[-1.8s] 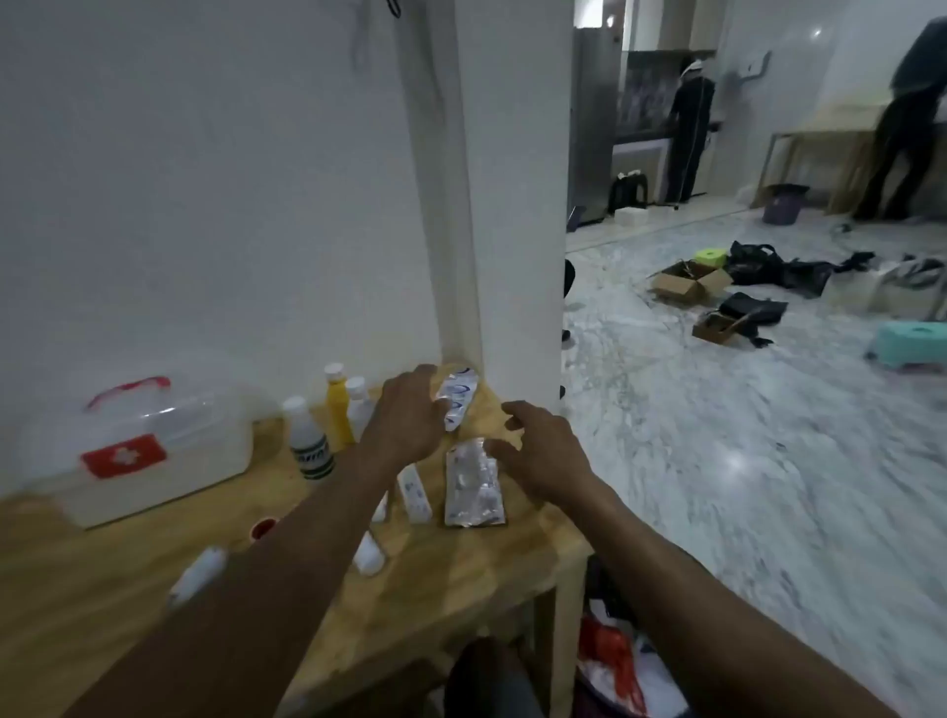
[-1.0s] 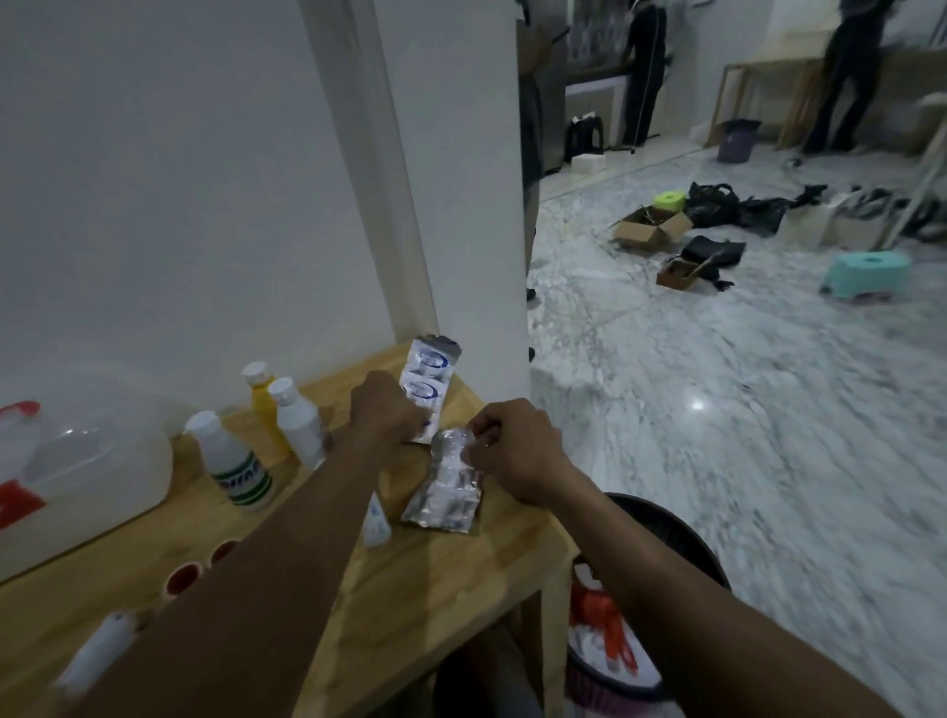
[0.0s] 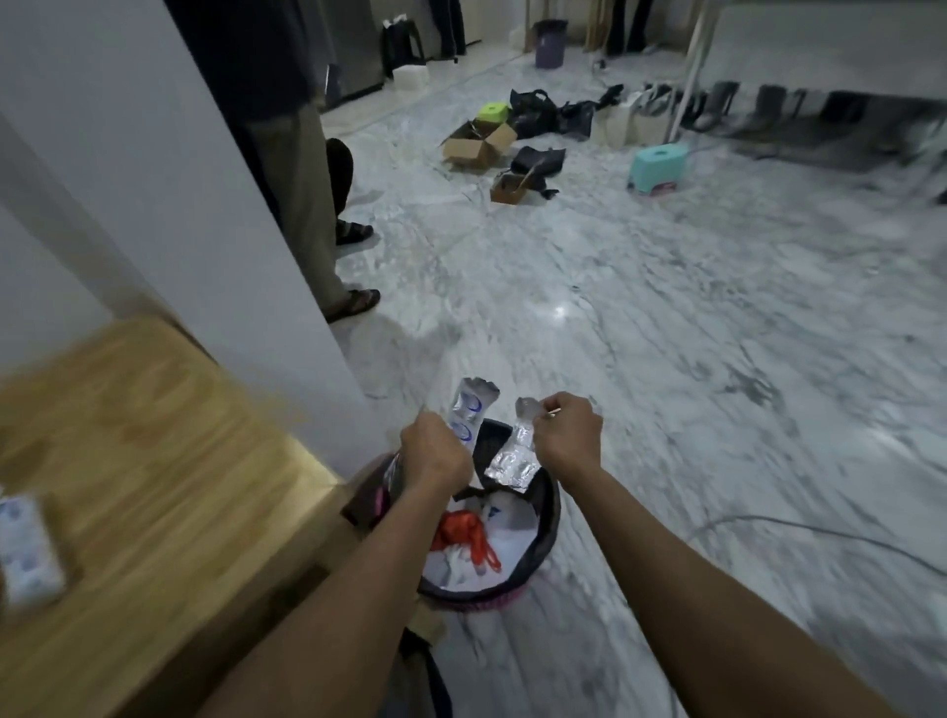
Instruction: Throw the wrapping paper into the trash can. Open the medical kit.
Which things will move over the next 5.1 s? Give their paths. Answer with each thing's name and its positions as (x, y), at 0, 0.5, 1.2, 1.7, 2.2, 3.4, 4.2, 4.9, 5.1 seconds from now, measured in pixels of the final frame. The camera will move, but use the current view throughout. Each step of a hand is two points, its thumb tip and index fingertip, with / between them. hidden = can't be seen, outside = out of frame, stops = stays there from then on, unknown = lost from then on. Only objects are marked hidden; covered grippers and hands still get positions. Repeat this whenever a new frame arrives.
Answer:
plain silver foil wrapper: (516, 450) (501, 519) stops
left hand: (450, 454)/(449, 448) (461, 452)/(434, 443) (340, 297)/(290, 270) outside unknown
right hand: (525, 399)/(532, 415) (505, 437)/(531, 421) (412, 263)/(438, 233) outside outside outside outside outside outside

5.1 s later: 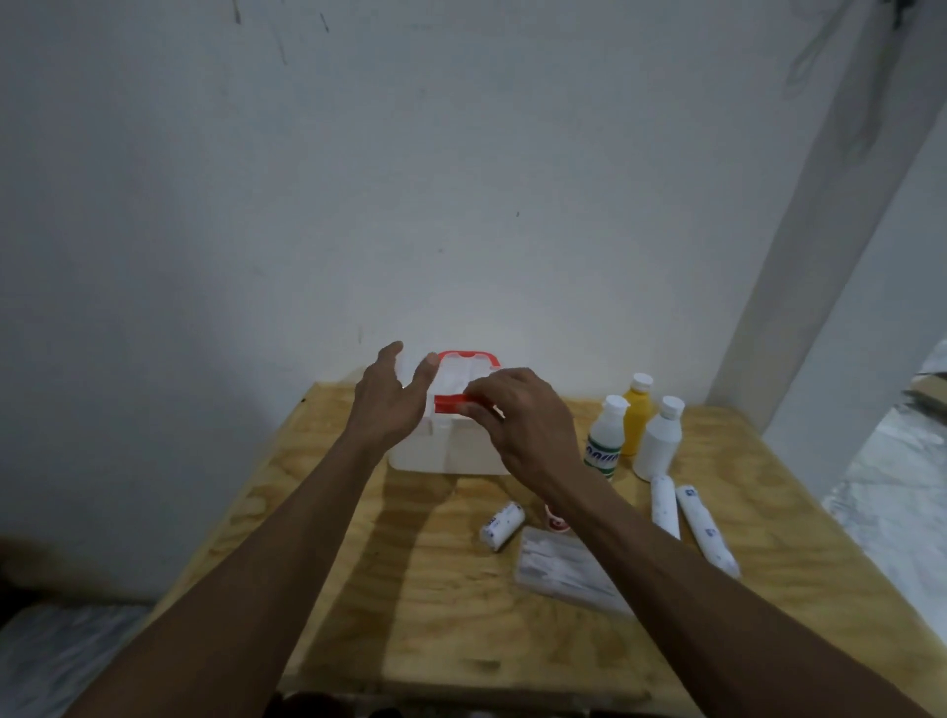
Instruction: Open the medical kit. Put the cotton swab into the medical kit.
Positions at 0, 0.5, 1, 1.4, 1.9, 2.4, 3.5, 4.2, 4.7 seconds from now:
clear box of cotton swabs: (573, 571) (573, 571) (573, 571) (573, 571) (573, 571) (573, 571) (506, 402) (488, 408) (488, 412)
left hand: (435, 351)/(401, 339) (388, 333)/(380, 341) (444, 363)/(408, 350) (444, 367)/(409, 354) (442, 366)/(410, 357) (446, 372)/(412, 361) (438, 369)/(417, 359) stops
right hand: (462, 399)/(468, 397) (471, 292)/(475, 285) (473, 233)/(486, 221) (480, 244)/(486, 234) (487, 255)/(497, 238) (542, 544)/(528, 500) (477, 363)/(507, 347) (482, 416)/(492, 401) (488, 361)/(489, 371)

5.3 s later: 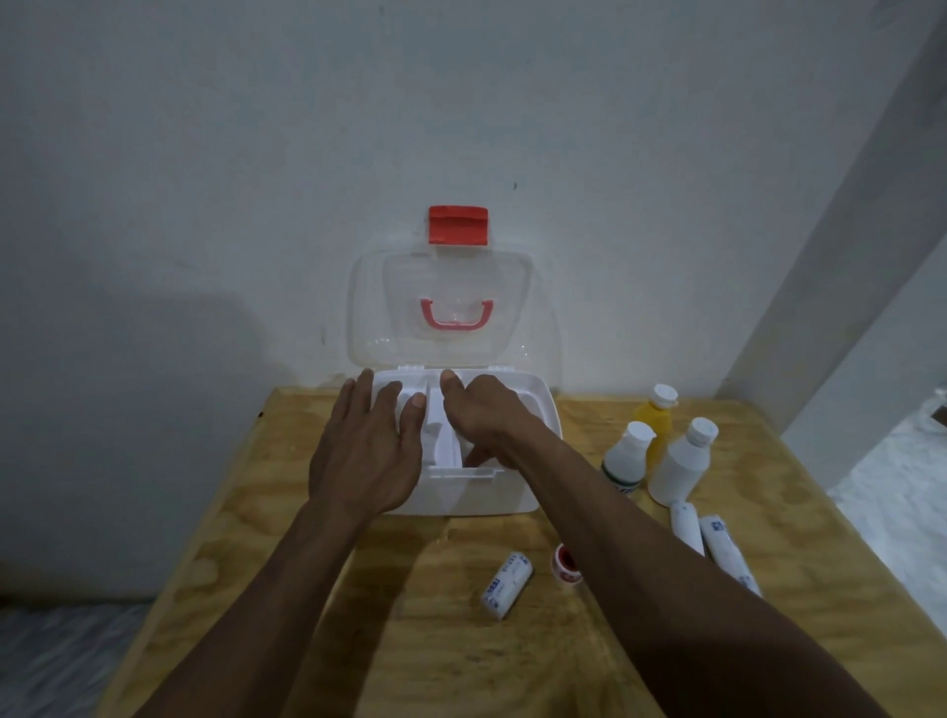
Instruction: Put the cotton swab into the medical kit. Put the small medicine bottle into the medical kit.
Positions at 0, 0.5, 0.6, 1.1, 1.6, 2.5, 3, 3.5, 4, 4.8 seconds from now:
small red and white tape roll: (567, 563) (567, 563) (567, 563) (567, 563) (572, 560) (422, 445) (381, 383) (385, 402) stops
small red and white tape roll: (603, 561) (603, 561) (603, 561) (603, 561) (605, 559) (506, 434) (406, 375) (404, 395) stops
left hand: (416, 399)/(395, 379) (415, 401)/(396, 379) (414, 401)/(395, 379) (450, 405)/(418, 373) (589, 576)/(589, 564) (431, 460)/(426, 453) (386, 383)/(381, 371) (380, 400)/(381, 387) (383, 399)/(385, 389) (548, 564)/(517, 521)
right hand: (448, 370)/(449, 396) (448, 374)/(449, 394) (450, 373)/(453, 394) (561, 415)/(560, 415) (602, 569)/(605, 562) (504, 442)/(503, 439) (404, 379)/(402, 368) (398, 393)/(400, 383) (414, 388)/(406, 378) (665, 559)/(668, 540)

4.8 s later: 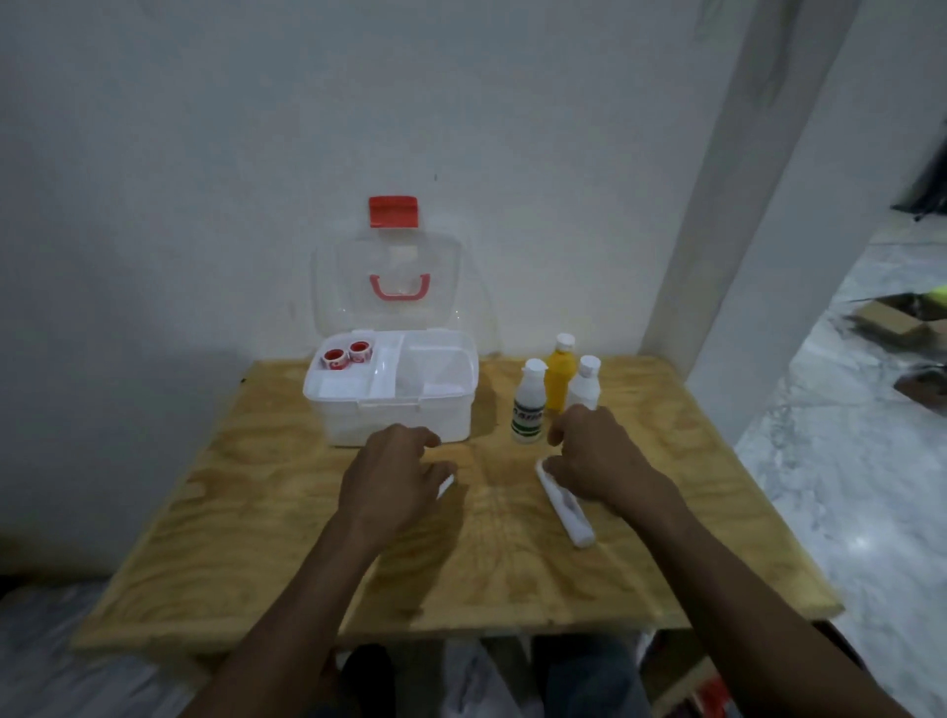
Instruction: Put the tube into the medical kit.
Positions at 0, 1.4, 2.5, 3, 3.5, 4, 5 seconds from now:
short white bandage roll: (442, 483) (339, 363) (347, 374) (344, 384) stops
long white tube-shaped roll: (565, 502) (384, 347) (381, 368) stops
long white tube-shaped roll: (582, 454) (582, 454) (582, 454) (582, 454) (603, 468) (601, 457) (405, 348)
long white tube-shaped roll with blue mark: (615, 458) (615, 458) (615, 458) (615, 458) (609, 476) (614, 470) (451, 336)
left hand: (456, 463)/(438, 437) (347, 360)/(337, 342) (360, 361)/(339, 344) (532, 442)/(512, 428) (600, 439)/(579, 450) (603, 445)/(596, 448) (411, 334)/(405, 313)
right hand: (549, 457)/(555, 446) (383, 334)/(403, 328) (392, 343)/(413, 327) (598, 417)/(605, 411) (616, 454)/(630, 452) (623, 461)/(619, 438) (453, 327)/(446, 302)

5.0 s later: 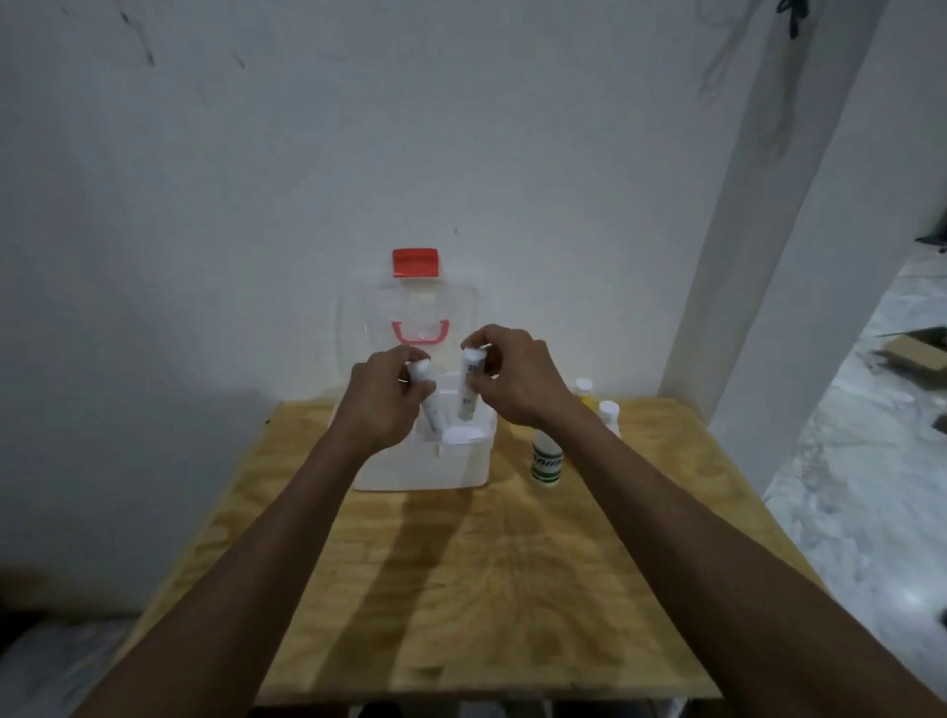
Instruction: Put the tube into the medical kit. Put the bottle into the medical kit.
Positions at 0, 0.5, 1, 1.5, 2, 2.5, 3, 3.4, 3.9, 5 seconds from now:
long white tube-shaped roll: (426, 397) (430, 418) (425, 423) stops
long white tube-shaped roll with blue mark: (471, 383) (455, 417) (446, 426) (443, 434) stops
white bottle with green label: (547, 453) (547, 453) (547, 453) (547, 453) (547, 453) (547, 453) (555, 446) (528, 404) (436, 361) (442, 405)
plain white bottle: (608, 420) (608, 420) (608, 420) (608, 420) (608, 420) (608, 420) (604, 442) (580, 389) (476, 374) (469, 411)
left hand: (431, 382)/(425, 361) (437, 424)/(436, 409) (436, 422)/(436, 404) (432, 412)/(435, 403) (453, 390)/(447, 368) (574, 434)/(552, 389) (564, 413)/(564, 414) (530, 369)/(526, 357) (437, 336)/(435, 322) (440, 403)/(441, 369)
right hand: (472, 376)/(466, 351) (457, 427)/(449, 403) (452, 430)/(446, 402) (468, 425)/(444, 401) (492, 396)/(475, 366) (604, 416)/(607, 383) (599, 421)/(607, 404) (583, 364)/(592, 340) (470, 358)/(478, 336) (472, 406)/(470, 377)

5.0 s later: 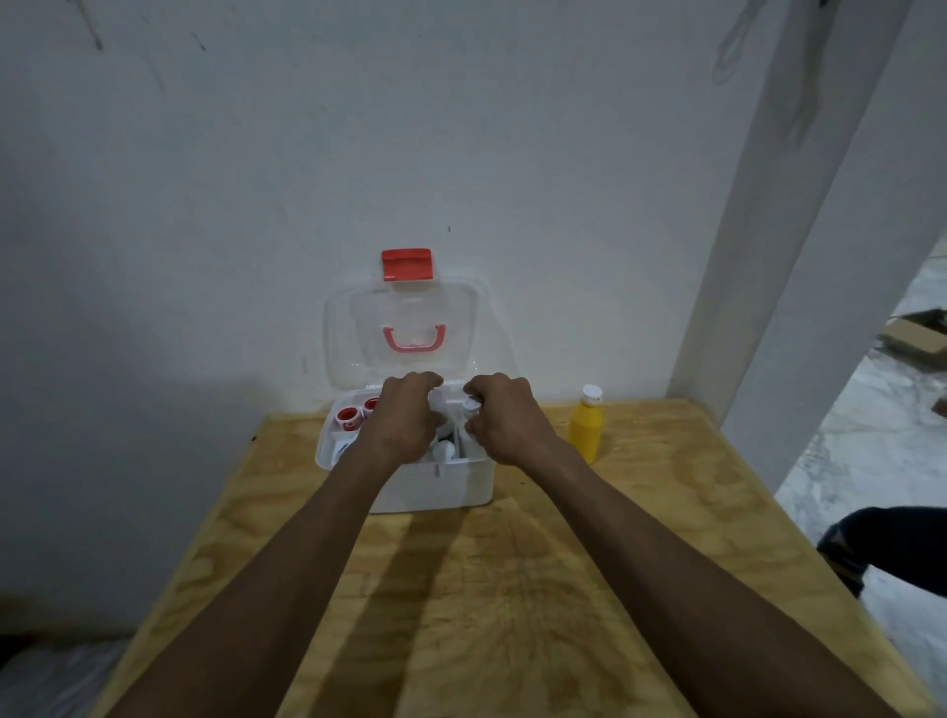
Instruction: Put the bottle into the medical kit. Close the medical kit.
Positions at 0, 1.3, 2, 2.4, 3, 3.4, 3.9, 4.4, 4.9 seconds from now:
clear first aid kit with red latch and handle: (410, 435) (410, 435) (410, 435) (410, 435) (410, 435) (410, 435) (411, 437) (398, 438) (400, 457)
yellow bottle with white cap: (586, 425) (501, 355) (454, 396) (455, 408) (456, 407) (456, 407) (456, 407) (456, 407) hidden
left hand: (438, 417)/(438, 380) (397, 416)/(395, 400) (395, 417)/(392, 400) (395, 417)/(391, 400) (395, 418)/(392, 400) (393, 419)/(392, 401) (395, 418)/(392, 399) (326, 408)/(310, 394) (356, 429)/(363, 407)
right hand: (474, 420)/(470, 387) (509, 305)/(506, 283) (451, 376)/(448, 347) (446, 397)/(452, 369) (449, 352)/(453, 333) (424, 276)/(440, 253) (414, 255)/(422, 263) (414, 324)/(417, 334) (416, 476)/(420, 453)

